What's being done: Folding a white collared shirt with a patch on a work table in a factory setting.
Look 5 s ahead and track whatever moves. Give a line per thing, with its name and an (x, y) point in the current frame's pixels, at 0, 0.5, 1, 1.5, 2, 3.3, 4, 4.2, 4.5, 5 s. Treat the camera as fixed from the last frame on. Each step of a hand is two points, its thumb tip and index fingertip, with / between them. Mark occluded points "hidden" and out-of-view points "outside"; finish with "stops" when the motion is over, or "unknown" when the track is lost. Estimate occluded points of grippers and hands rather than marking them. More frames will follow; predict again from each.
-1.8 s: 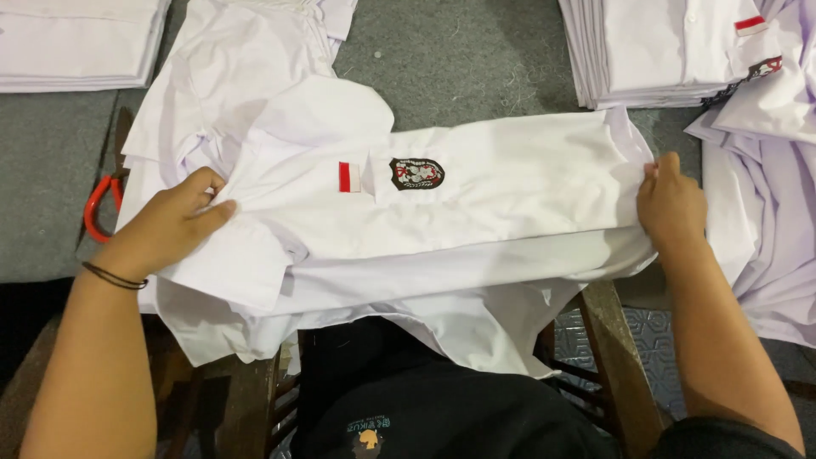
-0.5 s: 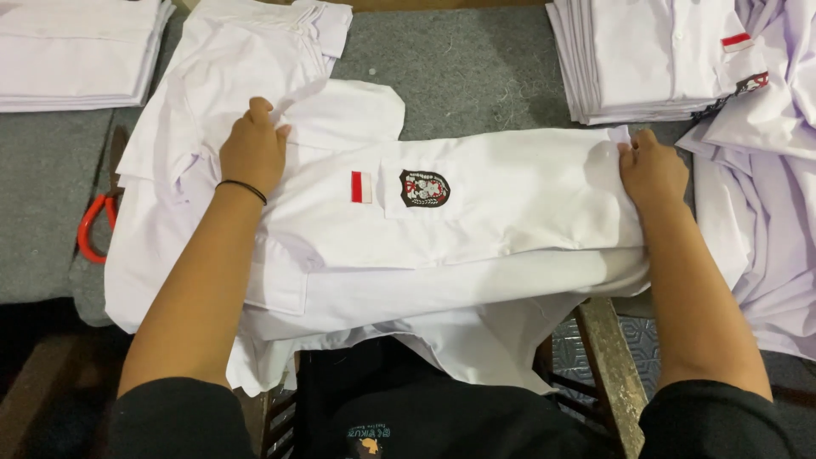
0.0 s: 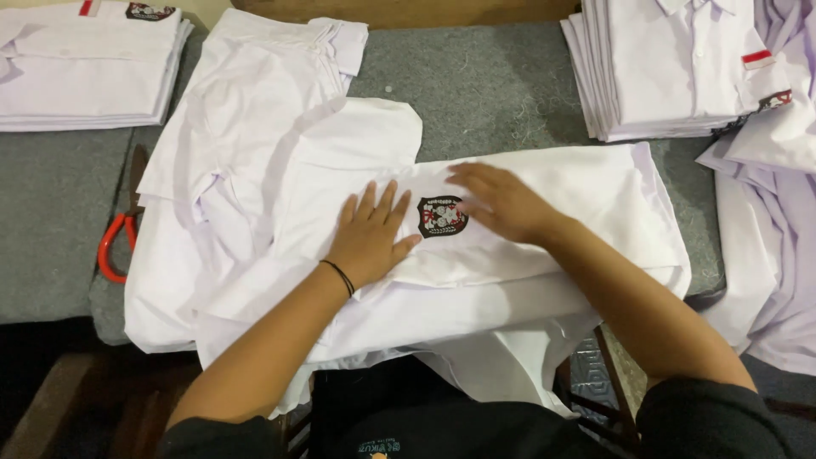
white collared shirt with crest patch: (441, 265) (434, 266) (426, 269) (422, 268) (422, 269) (436, 265) (433, 260) stops
left hand: (420, 236)/(406, 198) (410, 242)/(403, 213) (398, 245)/(395, 244) (399, 238)/(400, 234) (395, 232)/(394, 232) (398, 233)/(404, 225) stops
right hand: (460, 206)/(449, 181) (390, 193)/(365, 180) (329, 220)/(301, 214) (306, 185)/(278, 167) (311, 116)/(302, 82) (410, 111)/(409, 107) (431, 99)/(426, 89) (387, 112)/(381, 111) (403, 98)/(398, 102) (342, 109)/(328, 145)

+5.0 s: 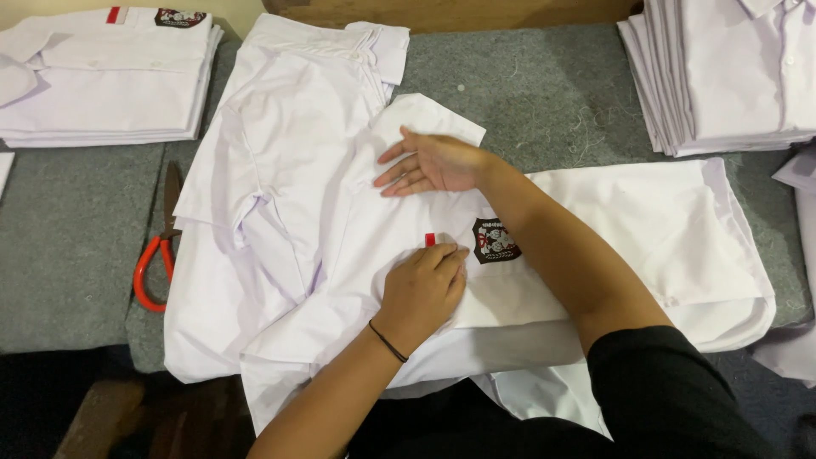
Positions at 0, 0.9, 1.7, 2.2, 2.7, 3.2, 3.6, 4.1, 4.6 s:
white collared shirt with crest patch: (497, 297) (494, 299) (507, 301) stops
left hand: (457, 261)/(466, 251) (458, 269)/(460, 257) (355, 256)/(337, 211) (498, 253)/(486, 202) (503, 254)/(485, 204) (501, 254)/(483, 205) (493, 215)/(490, 188) (491, 185)/(490, 193) (494, 184)/(480, 186)
right hand: (401, 128)/(382, 166) (365, 118)/(349, 137) (458, 209)/(445, 174) (495, 232)/(497, 190) (727, 202)/(741, 173) (645, 238)/(640, 195) (746, 164)/(746, 184) (752, 167)/(750, 168) (766, 172)/(772, 179)

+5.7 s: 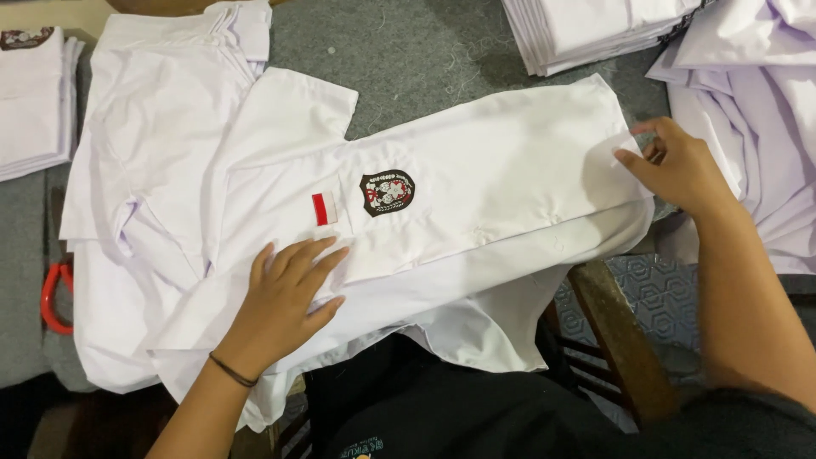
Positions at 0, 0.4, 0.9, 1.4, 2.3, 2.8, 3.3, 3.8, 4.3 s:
left hand: (339, 300)/(341, 252) (268, 354)/(292, 290) (273, 365)/(279, 313) (390, 239)/(393, 200) (350, 262)/(313, 220) (348, 263)/(314, 221) (348, 263)/(315, 218) stops
right hand: (621, 153)/(634, 133) (628, 172)/(635, 139) (631, 174)/(632, 152) (420, 222)/(411, 187) (527, 153)/(543, 116) (439, 159)/(440, 121) (606, 82)/(607, 72) (613, 78)/(604, 79) (602, 62)/(611, 85)

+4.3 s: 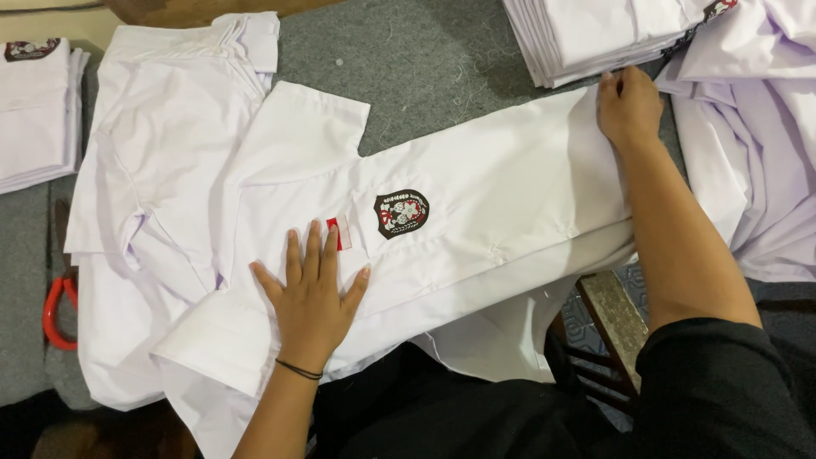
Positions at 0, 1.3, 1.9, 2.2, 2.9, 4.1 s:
left hand: (365, 272)/(334, 226) (222, 178)/(214, 199) (255, 200)/(228, 170) (371, 208)/(346, 175) (363, 212)/(342, 181) (231, 245)/(209, 200)
right hand: (610, 73)/(619, 95) (605, 78)/(610, 88) (552, 119)/(561, 109) (394, 211)/(390, 167) (588, 114)/(618, 83) (591, 176)/(605, 138)

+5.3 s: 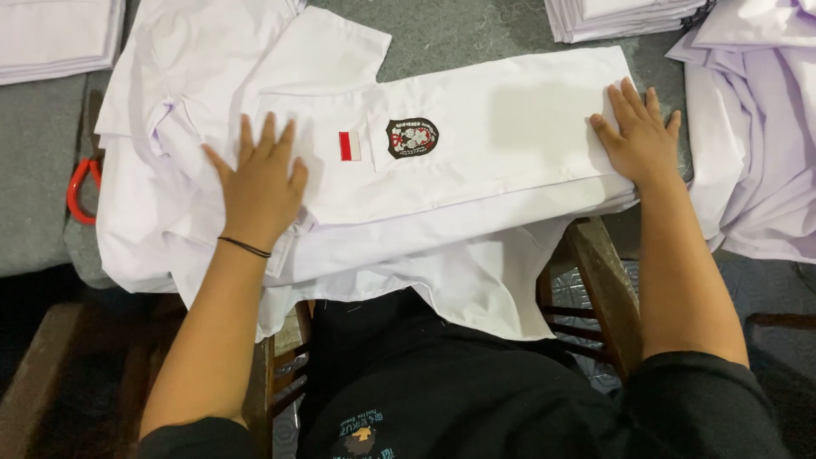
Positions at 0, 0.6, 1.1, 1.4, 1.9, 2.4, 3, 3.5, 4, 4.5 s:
white collared shirt with crest patch: (418, 195) (421, 193) (420, 185) (417, 183) (417, 181) (415, 178) (414, 185) (410, 178) (379, 107) (377, 112)
left hand: (297, 161)/(291, 119) (374, 166)/(364, 130) (402, 136)/(394, 96) (388, 143)/(382, 107) (309, 123)/(276, 91) (391, 149)/(390, 113) (246, 129)/(226, 92) (239, 78)/(222, 97) outside (226, 33)/outside
right hand: (595, 115)/(612, 87) (595, 115)/(611, 86) (430, 135)/(431, 96) (442, 138)/(437, 105) (575, 79)/(601, 55) (453, 125)/(449, 87) (610, 63)/(633, 37) (624, 44)/(651, 53) outside outside

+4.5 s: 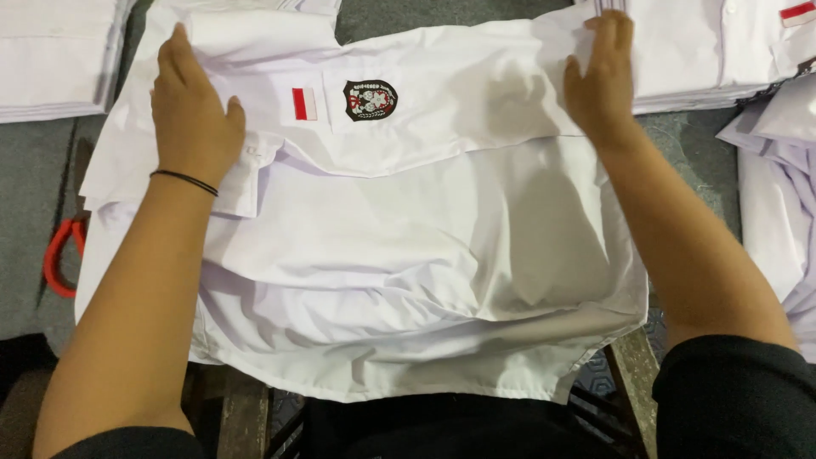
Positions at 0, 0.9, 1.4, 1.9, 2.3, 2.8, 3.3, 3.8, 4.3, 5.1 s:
white collared shirt with crest patch: (398, 191) (399, 200) (402, 202) (402, 203) (400, 203) (400, 202) (398, 200) (397, 201) (382, 223) (373, 239)
left hand: (232, 99)/(177, 29) (370, 202)/(359, 165) (432, 237)/(429, 191) (429, 239)/(424, 196) (430, 241)/(426, 197) (428, 240)/(425, 196) (428, 240)/(425, 195) (406, 246)/(411, 208) (262, 395)/(277, 377) (241, 368)/(222, 353)
right hand: (579, 61)/(586, 27) (574, 183)/(595, 149) (466, 221)/(462, 181) (641, 163)/(659, 155) (549, 187)/(552, 146) (550, 194)/(551, 157) (616, 160)/(638, 138) (619, 172)/(632, 153) (421, 358)/(419, 349) (493, 370)/(481, 356)

